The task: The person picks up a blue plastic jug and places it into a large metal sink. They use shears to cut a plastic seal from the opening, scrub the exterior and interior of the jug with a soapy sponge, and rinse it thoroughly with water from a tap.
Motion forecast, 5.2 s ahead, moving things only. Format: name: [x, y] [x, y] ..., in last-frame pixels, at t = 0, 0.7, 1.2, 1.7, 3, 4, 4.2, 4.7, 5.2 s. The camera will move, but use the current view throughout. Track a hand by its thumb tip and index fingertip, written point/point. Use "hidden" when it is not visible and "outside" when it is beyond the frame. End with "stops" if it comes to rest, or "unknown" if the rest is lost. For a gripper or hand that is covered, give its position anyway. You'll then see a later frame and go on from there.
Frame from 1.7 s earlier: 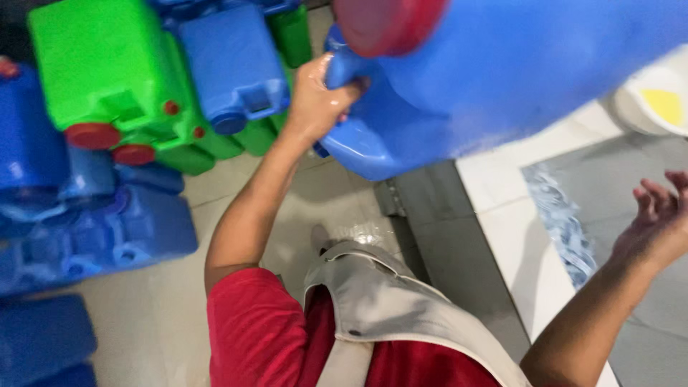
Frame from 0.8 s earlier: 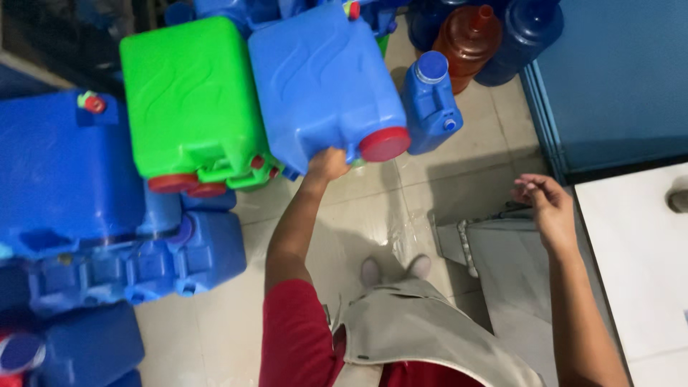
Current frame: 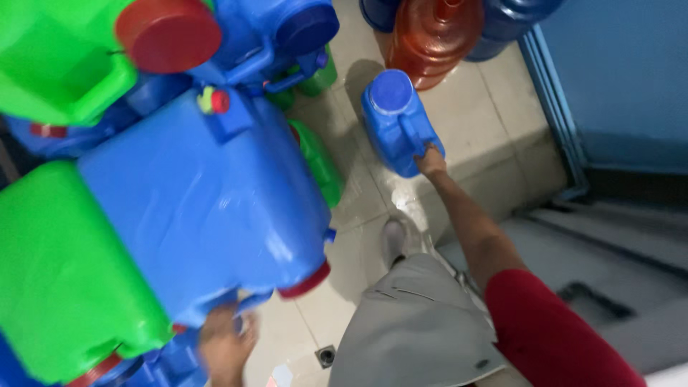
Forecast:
blue wide-mouth jug: [401, 127] [431, 160] outside hidden outside outside outside outside outside
small blue cap: [451, 154] [464, 165] hidden hidden outside hidden hidden hidden hidden
large blue lid: [391, 90] [425, 68] hidden hidden outside outside outside outside outside
white printed plastic seal: [389, 110] [421, 88] hidden hidden outside outside outside outside outside
left hand: [244, 313]/[234, 307] [259, 276]/[258, 272] [546, 178]/[558, 164] outside outside outside outside outside outside
right hand: [409, 152]/[424, 137] [444, 139]/[450, 130] outside unknown

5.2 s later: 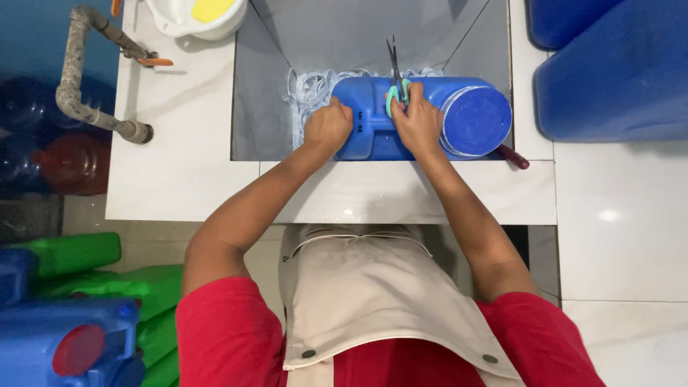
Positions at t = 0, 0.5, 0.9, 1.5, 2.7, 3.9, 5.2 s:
blue wide-mouth jug: [414, 118] [416, 117] [419, 117] [435, 121] [432, 118] [423, 109] [423, 109]
green-handled scissors: [397, 83] [400, 80] [405, 78] [437, 80] [423, 76] [312, 56] [270, 30]
small blue cap: hidden hidden [342, 123] [373, 125] [356, 108] [290, 74] [300, 92]
large blue lid: [476, 121] [481, 116] [484, 119] [508, 124] [506, 124] [503, 115] [503, 115]
white printed plastic seal: [444, 118] [449, 112] [451, 116] [479, 117] [476, 121] [473, 108] [473, 108]
left hand: [342, 105]/[337, 112] [342, 124]/[341, 115] [349, 139]/[346, 140] [379, 107]/[360, 138] [366, 90]/[361, 99] [293, 77]/[289, 75] [300, 93]/[305, 61]
right hand: [392, 94]/[408, 90] [396, 98]/[411, 92] [403, 98]/[418, 92] [434, 98]/[448, 97] [416, 96]/[423, 88] [325, 75]/[314, 100] [305, 54]/[307, 35]

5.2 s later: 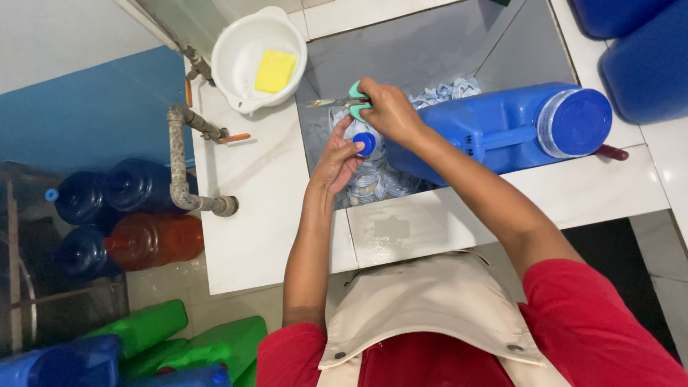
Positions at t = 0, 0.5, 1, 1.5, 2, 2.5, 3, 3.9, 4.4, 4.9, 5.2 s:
blue wide-mouth jug: [489, 131] [489, 131] [454, 141] [389, 165] [389, 165] [387, 161] [388, 162] [391, 157] stops
green-handled scissors: [346, 102] [432, 56] [546, 99] [376, 103] [473, 91] [369, 122] [423, 135] [403, 156] [384, 131] [362, 49] [442, 8]
small blue cap: [363, 144] [304, 147] [265, 172] stops
large blue lid: [579, 121] [579, 121] [521, 135] [422, 167] [426, 170] [418, 165] [419, 170] [382, 149] [380, 156] [347, 117] [318, 81]
white printed plastic seal: [545, 125] [545, 125] [486, 136] [454, 173] [448, 165] [451, 166] [446, 191] [369, 131] [380, 148] [347, 102] [388, 52]
left hand: [362, 144]/[356, 113] [306, 143]/[302, 137] [346, 133]/[344, 119] [415, 182]/[387, 159] [446, 164]/[422, 131] [415, 182]/[399, 187] [417, 155]/[382, 152] [371, 141]/[352, 124] [379, 149]/[359, 126] [348, 134]/[333, 118] [316, 119]/[297, 106]
right hand: [361, 109]/[361, 92] [451, 66]/[455, 55] [537, 100]/[543, 98] [381, 114]/[371, 121] [483, 85]/[455, 90] [375, 124]/[372, 135] [421, 137]/[415, 120] [425, 163]/[419, 189] [405, 138]/[399, 115] [362, 66]/[362, 52] [429, 14]/[431, 12]

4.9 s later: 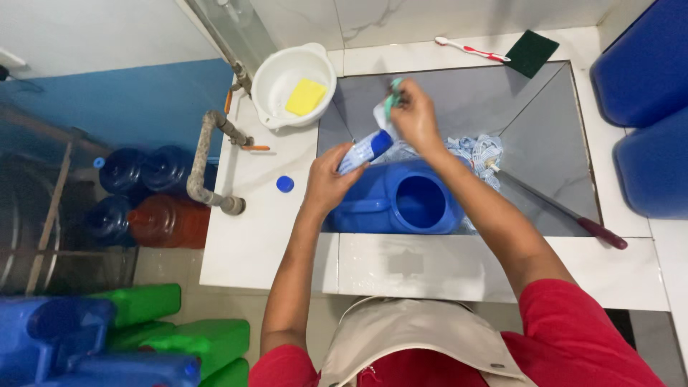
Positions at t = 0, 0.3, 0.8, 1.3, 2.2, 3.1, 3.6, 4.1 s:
blue wide-mouth jug: [396, 199] [396, 199] [396, 199] [396, 199] [396, 199] [396, 199] [418, 184] [444, 160]
green-handled scissors: [394, 97] [475, 73] [411, 57] [393, 61] stops
large blue lid: [365, 152] [350, 120] [314, 118] [348, 139] [390, 120] [272, 169] [279, 173] [279, 173]
white printed plastic seal: [368, 140] [420, 106] [438, 112] hidden hidden hidden hidden hidden
yellow sponge: [305, 97] [305, 97] [305, 97] [306, 99] [355, 111] [299, 92] [448, 125] [456, 106]
left hand: [365, 167]/[355, 151] [340, 148]/[327, 134] [309, 133]/[302, 118] [338, 131]/[342, 126] [343, 110]/[367, 103] [306, 178]/[294, 159] [400, 190]/[384, 182] [448, 153]/[431, 145]
right hand: [390, 112]/[393, 100] [462, 77]/[464, 76] [421, 68]/[429, 53] [314, 106]/[292, 89] [365, 116]/[362, 93] [283, 107]/[283, 86] [427, 133]/[427, 119] [459, 112]/[464, 105]

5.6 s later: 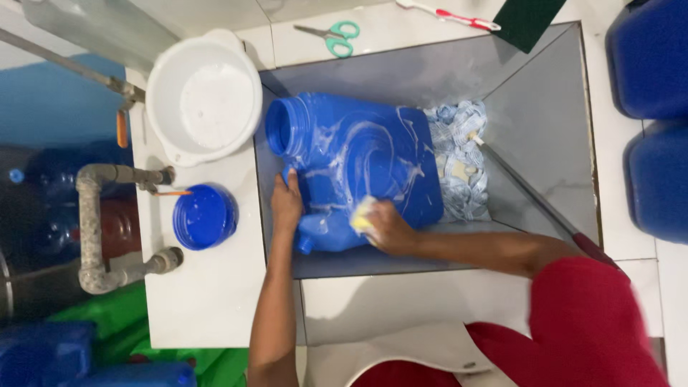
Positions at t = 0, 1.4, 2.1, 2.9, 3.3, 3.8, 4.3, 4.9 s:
blue wide-mouth jug: [357, 170] [398, 188] [401, 186] [388, 194] [373, 183] [373, 179] [389, 193] [388, 188]
yellow sponge: [364, 217] [420, 122] [383, 121] [447, 114] [393, 93] [362, 142] [412, 172] [379, 130]
left hand: [293, 174]/[287, 180] [371, 162]/[362, 157] [380, 159]/[364, 140] [368, 193]/[357, 168] [324, 149]/[315, 145] [348, 145]/[330, 133] [354, 156]/[331, 138] [370, 190]/[351, 182]
right hand: [369, 215]/[367, 204] [431, 111]/[424, 113] [382, 122]/[392, 106] [437, 113]/[435, 117] [400, 104]/[402, 99] [371, 173]/[367, 155] [420, 208]/[401, 166] [368, 167]/[380, 141]

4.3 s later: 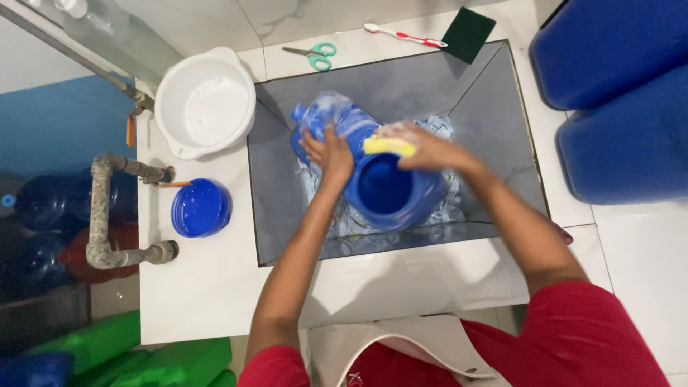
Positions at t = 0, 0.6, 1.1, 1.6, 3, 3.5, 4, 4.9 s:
blue wide-mouth jug: [371, 167] [370, 159] [353, 162] [362, 166] [351, 175] [345, 150] [345, 156] [344, 155]
yellow sponge: [389, 146] [359, 114] [351, 133] [379, 139] [324, 95] [198, 113] stops
orange valve lever: [130, 130] [130, 130] [130, 130] [141, 121] [107, 133] stops
left hand: [339, 133]/[320, 120] [354, 162]/[338, 157] [339, 172]/[322, 162] [153, 117]/[148, 127] [347, 177]/[330, 162] [321, 153]/[309, 150] [315, 161]/[307, 156] [317, 150]/[305, 143]
right hand: [397, 169]/[379, 133] [352, 139]/[360, 112] [348, 153]/[361, 139] [370, 151]/[388, 139] [315, 93]/[324, 85] [325, 52]/[327, 57] [321, 47]/[316, 51] [309, 50]/[303, 53]

